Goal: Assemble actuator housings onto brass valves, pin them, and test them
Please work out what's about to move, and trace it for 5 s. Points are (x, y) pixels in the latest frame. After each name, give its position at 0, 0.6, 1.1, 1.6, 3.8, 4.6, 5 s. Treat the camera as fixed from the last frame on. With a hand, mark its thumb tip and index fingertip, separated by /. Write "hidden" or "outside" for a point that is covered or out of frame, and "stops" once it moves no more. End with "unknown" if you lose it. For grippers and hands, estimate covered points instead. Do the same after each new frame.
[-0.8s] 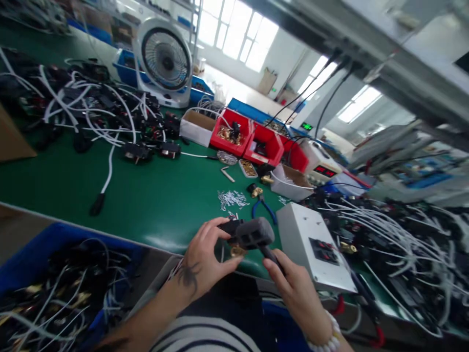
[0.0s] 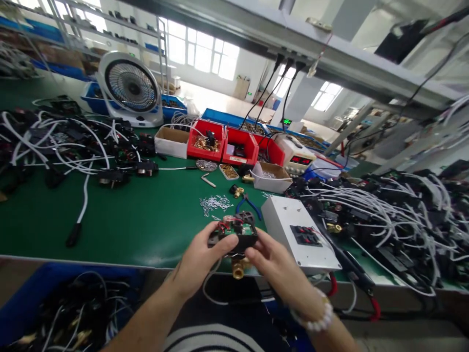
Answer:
black rubber mallet: (247, 259) (252, 278) stops
black actuator housing with white cable: (236, 235) (242, 236) (249, 242) (243, 234) (224, 225) (227, 226) (227, 232)
brass valve: (239, 266) (244, 273) (249, 283) (236, 274) (223, 265) (236, 263) (233, 269)
left hand: (239, 231)/(237, 223) (233, 226)/(240, 229) (235, 226)/(248, 229) (218, 218)/(249, 225) (203, 219)/(237, 223) (219, 222)/(222, 214) (237, 251)/(214, 213)
right hand: (244, 242)/(235, 226) (283, 205)/(284, 203) (285, 203)/(282, 201) (284, 203)/(283, 200) (286, 192)/(288, 203) (281, 193)/(285, 203) (279, 197)/(285, 204)

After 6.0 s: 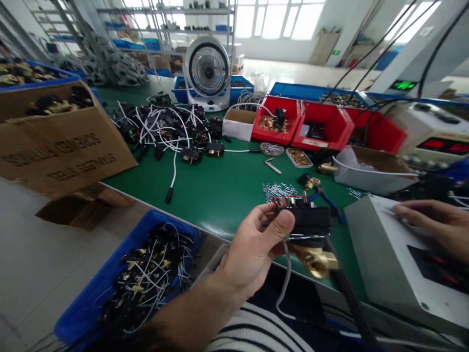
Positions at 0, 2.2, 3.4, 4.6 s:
black actuator housing with white cable: (303, 217) (296, 224) (292, 211) (290, 210)
brass valve: (317, 261) (292, 266) (293, 249) (290, 251)
left hand: (298, 206)/(288, 205) (282, 210)/(318, 222) (277, 201)/(274, 200) (270, 197)/(272, 197)

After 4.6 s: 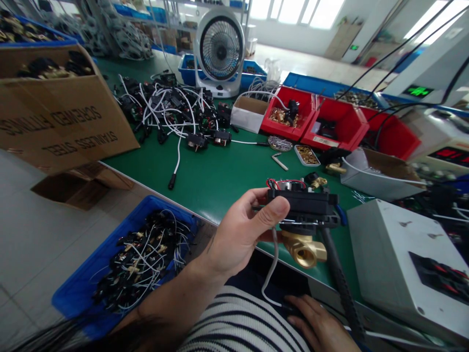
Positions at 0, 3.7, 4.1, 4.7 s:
black actuator housing with white cable: (300, 207) (202, 177) stops
left hand: (292, 192)/(286, 193) (299, 222)/(287, 221) (264, 340)/(252, 321) (351, 287)/(348, 274)

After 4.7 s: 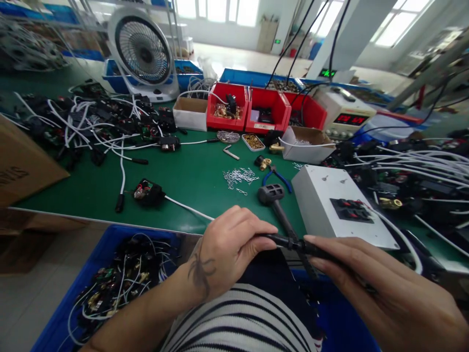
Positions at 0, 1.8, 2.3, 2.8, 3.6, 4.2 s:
black actuator housing with white cable: (149, 194) (114, 182) (125, 184) (154, 199) stops
black test cable connector: (317, 251) hidden hidden hidden (317, 266) (296, 278)
left hand: (278, 242)/(278, 232) (146, 180)/(145, 174) (146, 184)/(117, 172) (231, 255)/(230, 243) (297, 267)/(285, 255) (287, 284)/(279, 273)

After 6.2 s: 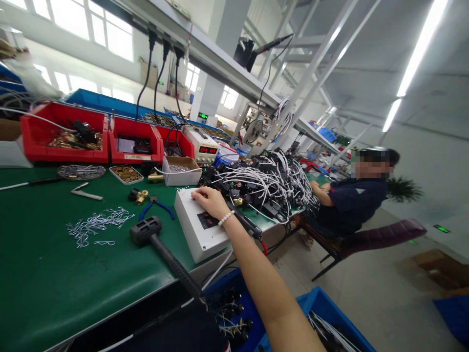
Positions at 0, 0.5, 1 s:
black actuator housing with white cable: hidden (123, 255) (145, 269)
right hand: (188, 194)/(191, 195) (155, 257)/(155, 208) (142, 297)/(143, 231)

